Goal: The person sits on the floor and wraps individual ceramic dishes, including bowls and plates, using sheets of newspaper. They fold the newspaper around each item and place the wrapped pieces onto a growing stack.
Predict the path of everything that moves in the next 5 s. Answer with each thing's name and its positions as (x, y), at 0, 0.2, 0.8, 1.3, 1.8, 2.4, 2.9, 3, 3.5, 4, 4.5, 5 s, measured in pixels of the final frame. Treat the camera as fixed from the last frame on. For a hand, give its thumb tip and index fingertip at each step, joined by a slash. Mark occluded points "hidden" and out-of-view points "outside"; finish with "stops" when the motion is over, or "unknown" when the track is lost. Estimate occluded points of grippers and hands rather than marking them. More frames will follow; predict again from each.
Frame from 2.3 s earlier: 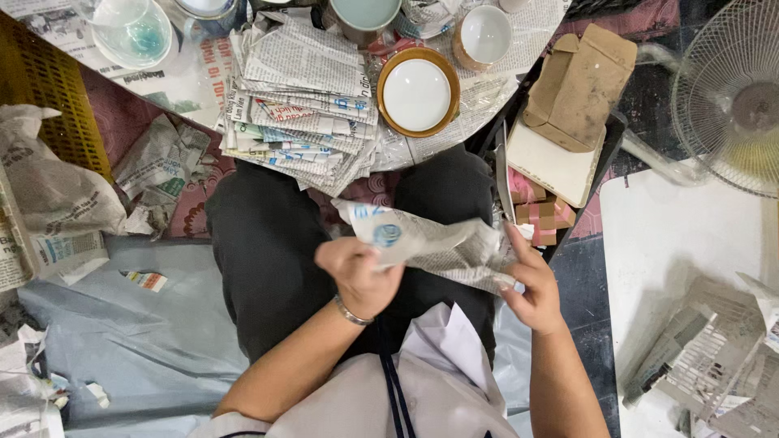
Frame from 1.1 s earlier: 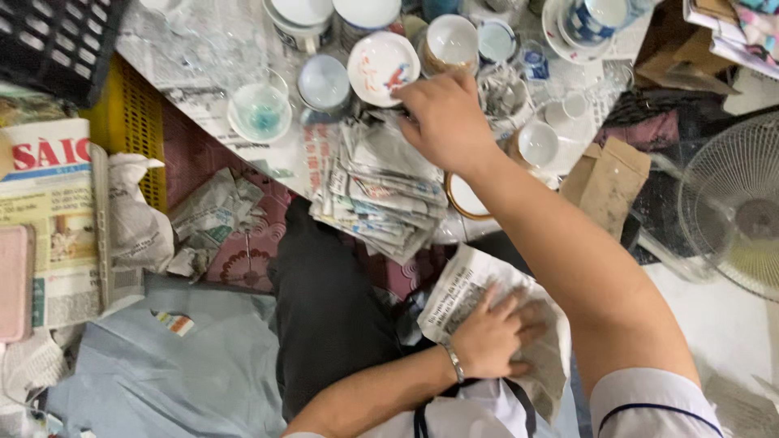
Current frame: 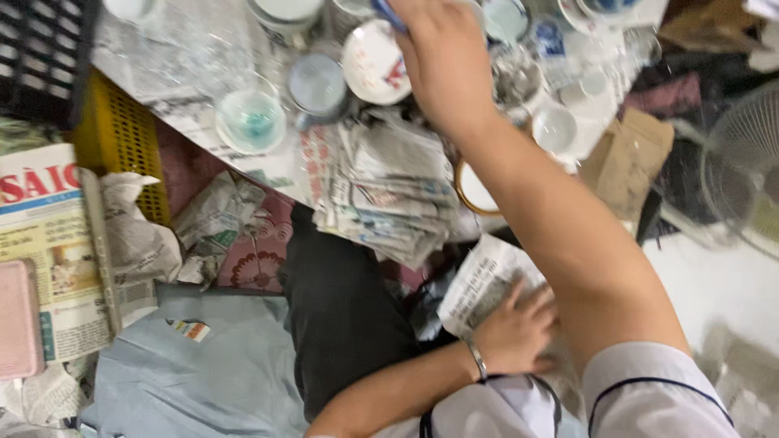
newspaper sheet with blue logo: (502, 304) (466, 314) (486, 306) (493, 317) (500, 328) (495, 314) (483, 309) (487, 312) (485, 321) (479, 315) (478, 316) (471, 311)
small white dish with blue rim: (392, 12) (490, 276) (519, 364) (520, 358) (522, 361) (525, 360) (523, 352) (518, 352) (507, 333) (510, 341) stops
left hand: (552, 370)/(567, 319) (549, 363)/(556, 313) (502, 380)/(542, 329) (492, 395)/(517, 337) (491, 390)/(513, 343) (498, 388)/(493, 349) (500, 396)/(509, 365) (495, 387)/(508, 360) (496, 385)/(509, 355) (492, 382)/(493, 360) (473, 396)/(489, 363) (483, 380)/(496, 372)
right hand: (407, 54)/(396, 19) (500, 301)/(485, 276) (520, 380)/(507, 367) (513, 379)/(506, 355) (530, 433)/(543, 412) (517, 346)/(533, 341) (517, 337)/(576, 314) (525, 343)/(589, 329) (522, 352)/(518, 334) (518, 365)/(529, 339) (491, 383)/(510, 339) (498, 382)/(497, 350)

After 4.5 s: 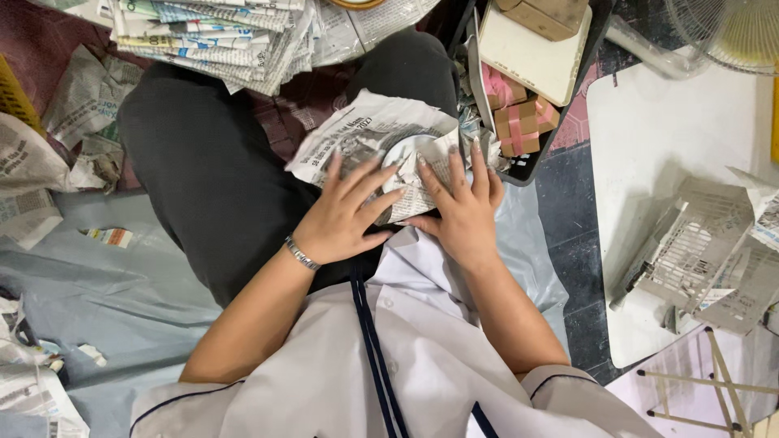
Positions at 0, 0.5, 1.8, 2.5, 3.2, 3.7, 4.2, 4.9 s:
newspaper sheet with blue logo: (383, 148) (372, 142) (371, 132) (388, 145) (375, 141) (375, 148) (370, 151) (382, 160)
small white dish with blue rim: (411, 163) (409, 164) (413, 164) (414, 165) (406, 166) (407, 179) (398, 178) (400, 184)
left hand: (389, 236)/(398, 195) (389, 211)/(403, 201) (390, 192)/(403, 152) (369, 186)/(366, 179) (393, 180)/(390, 166) (389, 185)/(390, 184) (382, 186)/(393, 182) (390, 200)/(395, 191)
right hand: (408, 221)/(420, 168) (418, 220)/(411, 185) (408, 211)/(402, 199) (406, 215)/(405, 196) (405, 221)/(397, 199) (432, 177)/(438, 142) (434, 186)/(438, 155) (453, 206)/(414, 168)

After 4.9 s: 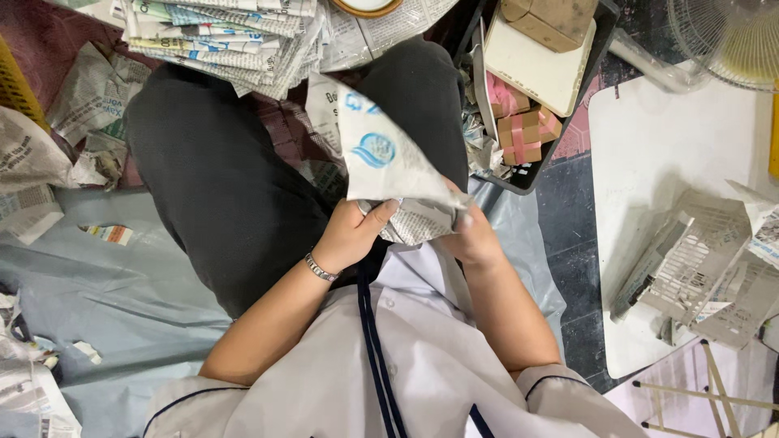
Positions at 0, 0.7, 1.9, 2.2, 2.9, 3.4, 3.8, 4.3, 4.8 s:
newspaper sheet with blue logo: (389, 164) (395, 149) (379, 159) (374, 156) (377, 160) (391, 163) (389, 167) (407, 187) (399, 242)
small white dish with blue rim: (407, 189) (408, 195) (392, 183) (387, 186) hidden hidden hidden hidden hidden
left hand: (396, 204)/(401, 196) (392, 196)/(394, 183) (379, 188)/(387, 174) (378, 188)/(382, 178) (385, 196)/(385, 183) (386, 201)/(386, 185) (384, 196)/(386, 191) (399, 214)/(400, 208) (393, 219)/(389, 210)
right hand: (460, 213)/(421, 174) (458, 177)/(436, 175) (429, 201)/(437, 165) (430, 204)/(424, 181) (430, 205)/(416, 175) (413, 228)/(404, 190) (401, 246)/(392, 203) (445, 219)/(429, 166) (404, 260)/(378, 225)

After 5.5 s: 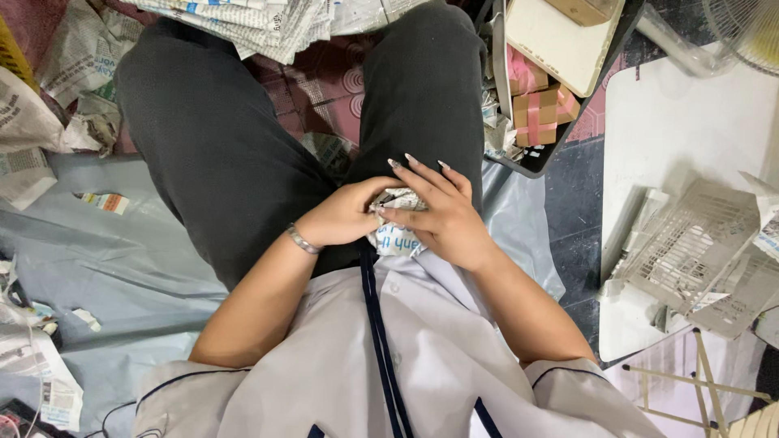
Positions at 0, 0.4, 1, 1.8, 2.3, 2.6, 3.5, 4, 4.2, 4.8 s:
newspaper sheet with blue logo: (398, 221) (394, 225) (405, 215) (393, 166) (390, 167) (392, 168) (414, 179) (392, 185) (409, 176) (399, 136)
left hand: (393, 221)/(404, 187) (396, 220)/(394, 187) (404, 198)/(397, 162) (360, 144)/(363, 133) (364, 143)/(366, 137) (366, 143)/(366, 133) (417, 238)/(415, 180) (350, 149)/(349, 180) (365, 137)/(374, 171) (345, 113)/(364, 124)
right hand: (408, 231)/(385, 216) (402, 232)/(396, 207) (415, 184)/(403, 167) (419, 149)/(417, 132) (411, 149)/(447, 96) (410, 147)/(434, 96) (430, 147)/(423, 155) (453, 167)/(415, 142) (456, 166)/(435, 162) (453, 123)/(428, 129)

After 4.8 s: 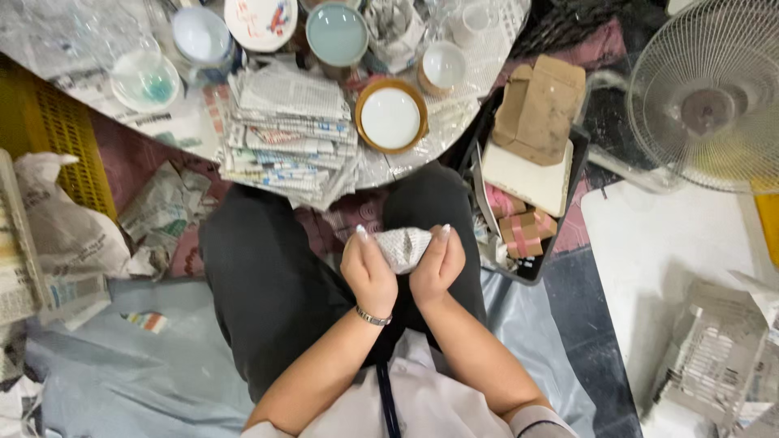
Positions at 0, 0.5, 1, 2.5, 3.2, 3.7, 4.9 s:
newspaper sheet with blue logo: (403, 248) (383, 199) (381, 180) (401, 10) stops
newspaper sheet with green patch: (292, 92) (292, 92) (292, 92) (292, 92) (292, 92) (292, 92) (356, 174)
left hand: (364, 230)/(378, 236) (351, 182)/(362, 200) (374, 188)/(364, 161) (401, 201)/(405, 192) (349, 168)/(352, 161) (188, 87)/(134, 59) (358, 205)/(354, 180)
right hand: (446, 233)/(428, 237) (414, 195)/(409, 196) (421, 174)/(409, 175) (448, 58)/(476, 28) (367, 146)/(364, 135) (346, 155)/(343, 122) (389, 171)/(394, 145)

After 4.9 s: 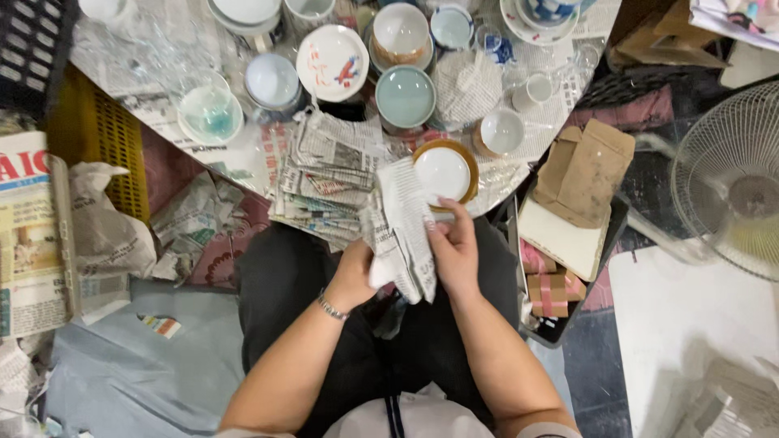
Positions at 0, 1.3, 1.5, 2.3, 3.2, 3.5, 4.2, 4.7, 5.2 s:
newspaper sheet with green patch: (399, 229) (384, 209) (393, 213) (393, 183) (379, 208) (365, 212) (369, 219) (378, 234) (419, 304)
left hand: (398, 261)/(397, 236) (413, 275)/(380, 208) (413, 270)/(412, 224) (327, 226)/(304, 201) (369, 237)/(353, 206) (384, 248)/(368, 222) (243, 234)/(263, 210) (262, 255)/(272, 215) (392, 312)/(388, 285)
right hand: (429, 226)/(437, 202) (421, 237)/(414, 246) (419, 247)/(412, 253) (500, 214)/(481, 189) (418, 237)/(432, 190) (401, 260)/(379, 240) (501, 200)/(484, 210) (503, 224)/(503, 228) (543, 313)/(541, 309)

